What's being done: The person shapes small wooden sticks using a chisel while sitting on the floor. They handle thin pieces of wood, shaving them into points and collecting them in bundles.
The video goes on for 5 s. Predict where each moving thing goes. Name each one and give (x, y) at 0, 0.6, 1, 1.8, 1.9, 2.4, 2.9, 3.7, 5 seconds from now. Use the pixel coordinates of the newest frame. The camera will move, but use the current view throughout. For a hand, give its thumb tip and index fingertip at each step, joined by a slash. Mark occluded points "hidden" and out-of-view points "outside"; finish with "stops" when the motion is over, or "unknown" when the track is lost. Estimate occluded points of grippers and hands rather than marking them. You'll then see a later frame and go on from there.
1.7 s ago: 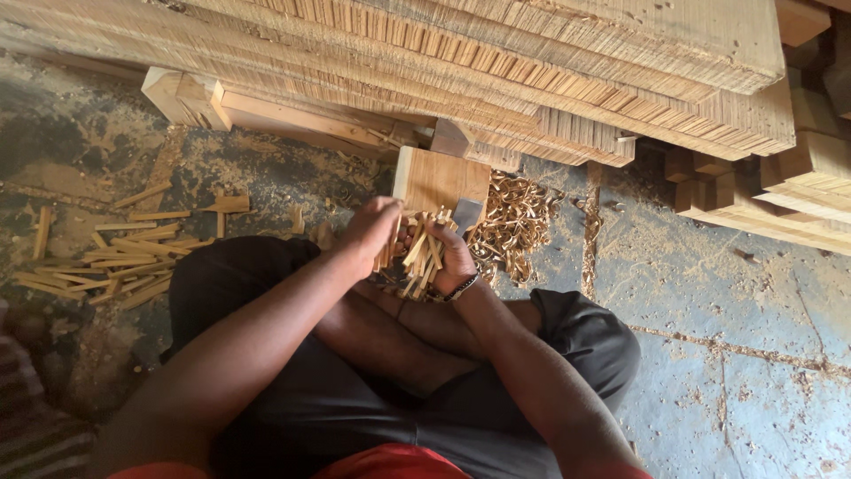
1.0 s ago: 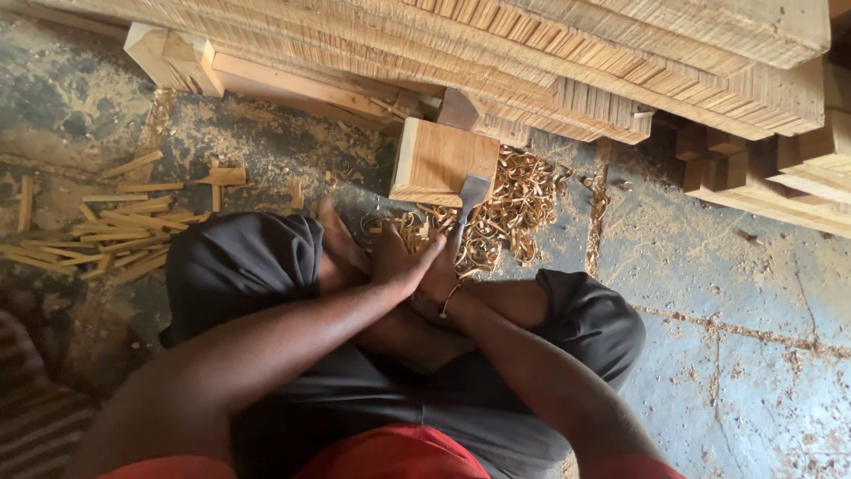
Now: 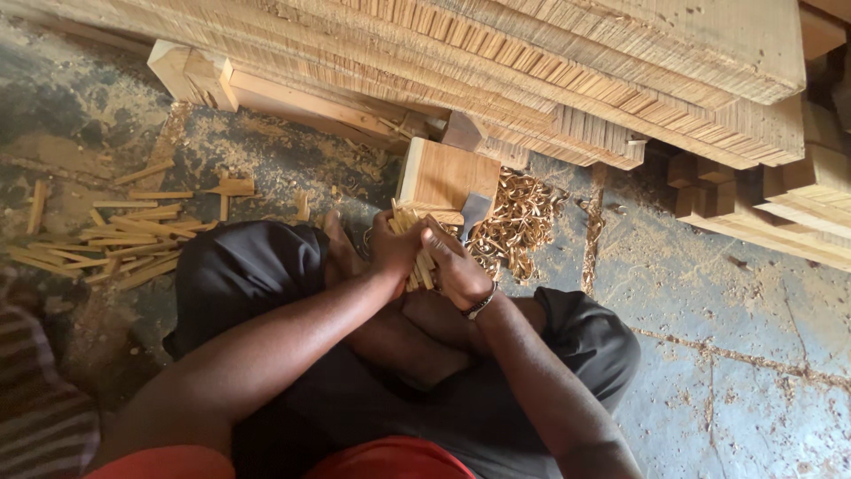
bundle of thin wooden sticks: (414, 247) (427, 196) (424, 203) (436, 242) (434, 240) (423, 222) (422, 222) (424, 224) (335, 149)
left hand: (423, 222)/(402, 214) (445, 201)/(423, 148) (450, 216)/(425, 171) (455, 241)/(456, 220) (455, 238)/(458, 217) (438, 221)/(439, 204) (435, 227)/(427, 207) (429, 236)/(421, 210) (346, 161)/(311, 128)
right hand: (429, 234)/(421, 222) (482, 211)/(450, 191) (457, 213)/(430, 193) (479, 186)/(440, 170) (470, 202)/(436, 190) (422, 222)/(433, 186) (431, 222)/(438, 196) (417, 231)/(416, 214) (456, 199)/(487, 171)

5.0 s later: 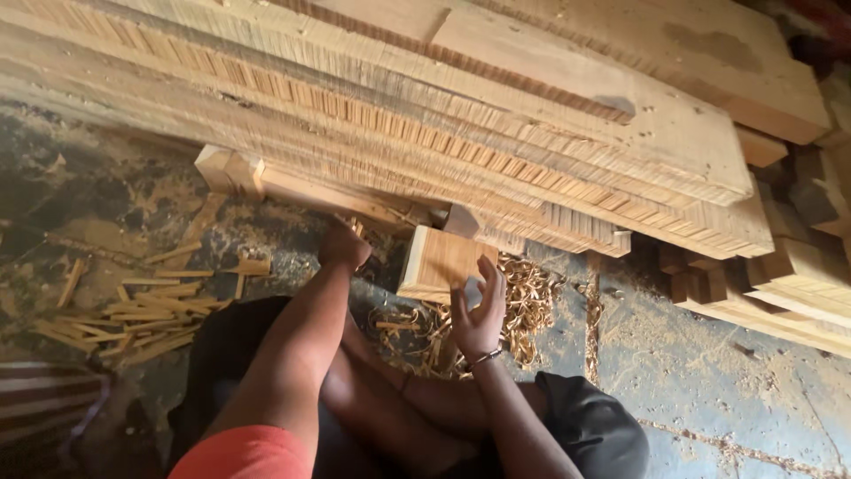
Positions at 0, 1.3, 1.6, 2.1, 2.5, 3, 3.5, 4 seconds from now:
wide chisel with wooden handle: (467, 301) (467, 301) (467, 301) (467, 301) (467, 301) (490, 313) (596, 443) outside
thin wooden stick: hidden hidden hidden (204, 226) (347, 176) (521, 332) outside hidden
left hand: (360, 242)/(331, 213) (256, 233)/(258, 214) (183, 240)/(180, 235) (212, 226)/(212, 222) (347, 184)/(345, 171) (514, 355)/(527, 286) outside (425, 345)/(418, 341)
right hand: (456, 281)/(486, 255) (471, 286)/(499, 258) (461, 283)/(479, 258) (449, 282)/(467, 259) (489, 292)/(517, 281) (475, 304)/(483, 309) (570, 384)/(558, 377) (546, 455)/(533, 452)

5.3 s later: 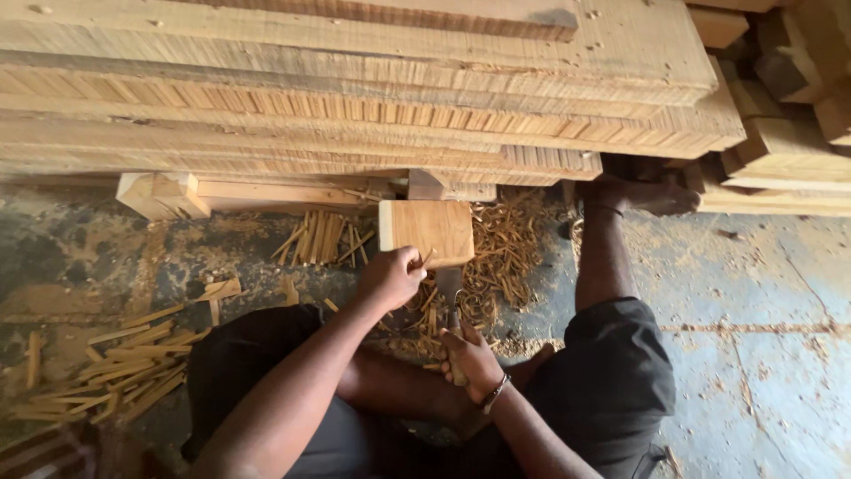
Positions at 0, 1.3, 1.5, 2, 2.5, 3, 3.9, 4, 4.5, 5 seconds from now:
wide chisel with wooden handle: (452, 317) (481, 301) (478, 298) (462, 296) (455, 289) (435, 296) (434, 248) (445, 242) (511, 284) (543, 282)
thin wooden stick: (422, 262) (425, 233) (429, 235) (425, 233) (422, 226) (420, 228) hidden hidden hidden hidden
left hand: (423, 273)/(416, 270) (413, 257)/(420, 234) (415, 257)/(416, 245) (420, 259)/(421, 246) (428, 254)/(422, 239) (476, 305)/(467, 307) (480, 245)/(471, 243) (492, 264)/(480, 254) (453, 249)/(460, 243) (488, 230)/(485, 230)
right hand: (442, 331)/(444, 335) (468, 311)/(469, 313) (463, 314)/(466, 316) (451, 317)/(453, 318) (451, 320)/(459, 295) (434, 341)/(433, 335) (433, 279)/(432, 277) (438, 286)/(439, 291) (497, 303)/(511, 282) (529, 286)/(534, 284)

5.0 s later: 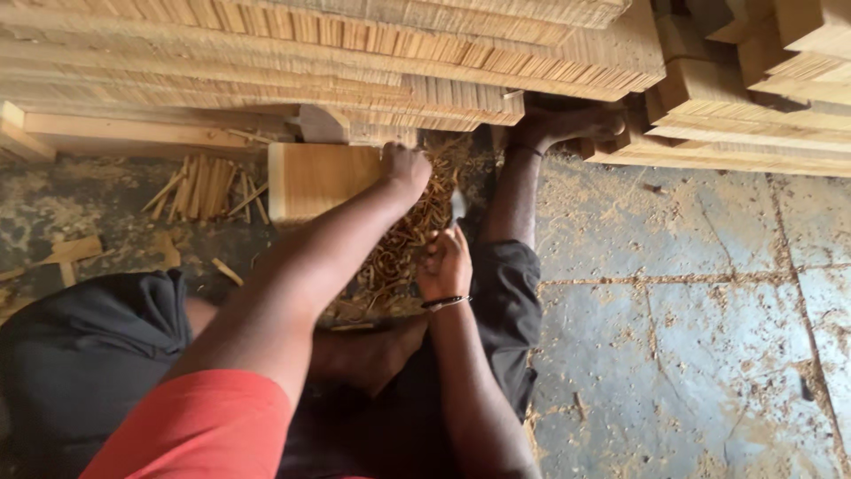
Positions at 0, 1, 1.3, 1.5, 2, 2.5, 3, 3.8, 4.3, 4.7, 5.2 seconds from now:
wide chisel with wooden handle: (453, 226) (384, 207) (330, 234) (315, 244) (374, 215) (359, 226) (336, 243) (331, 202) (381, 203) (397, 215) (373, 200)
thin wooden stick: hidden (313, 178) (290, 163) (288, 166) (298, 166) (287, 153) (265, 154) (265, 154) (265, 154) (327, 174) (287, 167)
left hand: (409, 174)/(406, 174) (321, 194)/(319, 188) (306, 178)/(303, 179) (316, 183)/(308, 182) (322, 200)/(313, 192) (330, 203)/(318, 163) (373, 257)/(362, 258) (373, 193)/(373, 195) (356, 199)/(358, 193) (331, 188)/(321, 182) (284, 185)/(278, 185)
right hand: (442, 232)/(447, 230) (369, 241)/(393, 210) (333, 263)/(331, 224) (319, 271)/(318, 238) (370, 254)/(381, 224) (352, 268)/(369, 226) (341, 287)/(342, 279) (329, 222)/(327, 222) (364, 242)/(389, 204) (383, 244)/(404, 213) (366, 243)/(382, 202)

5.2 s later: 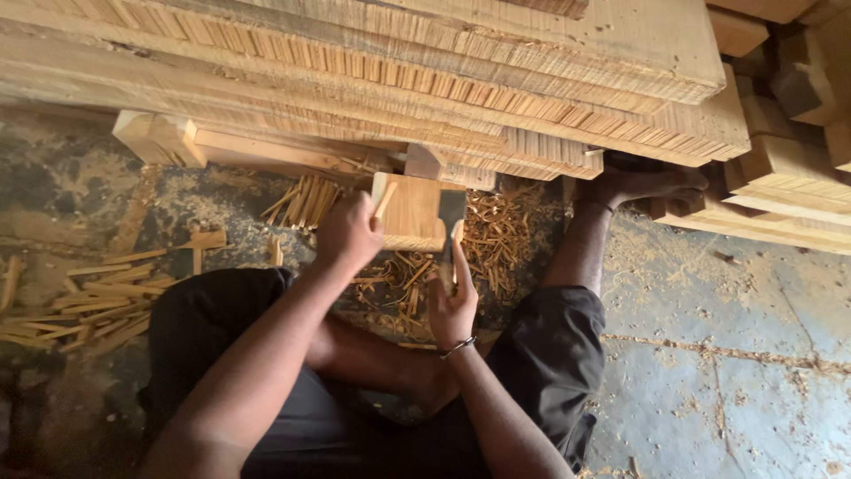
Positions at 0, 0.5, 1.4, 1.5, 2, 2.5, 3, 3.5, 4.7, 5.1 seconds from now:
wide chisel with wooden handle: (448, 237) (434, 243) (428, 251) (455, 237) (429, 256) (415, 276) (411, 266) (419, 221) (472, 241) (467, 234)
thin wooden stick: (383, 202) (390, 207) (392, 205) (393, 204) (408, 197) (406, 203) (406, 203) hidden (421, 196) (434, 231)
left hand: (368, 217)/(363, 216) (389, 236)/(382, 218) (373, 225)/(378, 220) (376, 226)/(380, 224) (403, 223)/(400, 219) (448, 285)/(435, 288) (453, 269)/(440, 277) (460, 215)/(456, 212) (433, 225)/(406, 217) (407, 231)/(408, 234)
right hand: (437, 275)/(456, 239) (428, 277)/(443, 243) (422, 281)/(437, 252) (441, 273)/(461, 245) (423, 284)/(437, 257) (407, 313)/(410, 302) (404, 303)/(405, 295) (407, 245)/(412, 237) (467, 255)/(470, 236) (462, 256)/(468, 234)

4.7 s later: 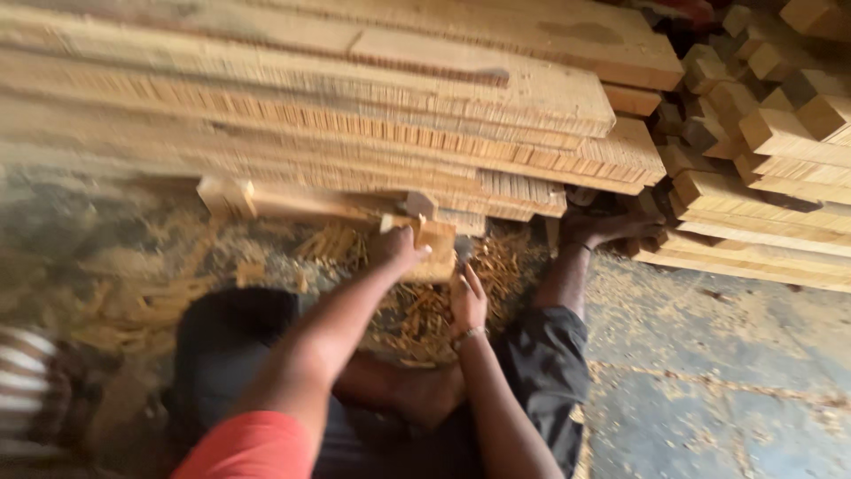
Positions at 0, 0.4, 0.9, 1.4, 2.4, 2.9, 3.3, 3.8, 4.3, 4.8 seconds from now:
wide chisel with wooden handle: (463, 266) (457, 258) (430, 265) (422, 261) (416, 278) (402, 280) (412, 258) (409, 245) (413, 235) (446, 245)
thin wooden stick: (419, 228) (430, 256) (389, 244) (393, 230) (396, 220) (396, 220) hidden hidden hidden (406, 228)
left hand: (429, 251)/(408, 245) (408, 256)/(409, 260) (375, 247)/(373, 244) (394, 245)/(389, 238) (416, 258)/(417, 248) (439, 277)/(435, 284) (445, 247)/(437, 261) (402, 246)/(397, 239) (405, 250)/(393, 233) (401, 249)/(402, 243)
right hand: (458, 276)/(463, 263) (451, 274)/(458, 259) (429, 297)/(436, 274) (421, 290)/(431, 263) (408, 300)/(423, 280) (392, 306)/(393, 297) (406, 278)/(403, 280) (409, 264)/(415, 247) (422, 250)/(419, 239) (442, 265)/(454, 246)

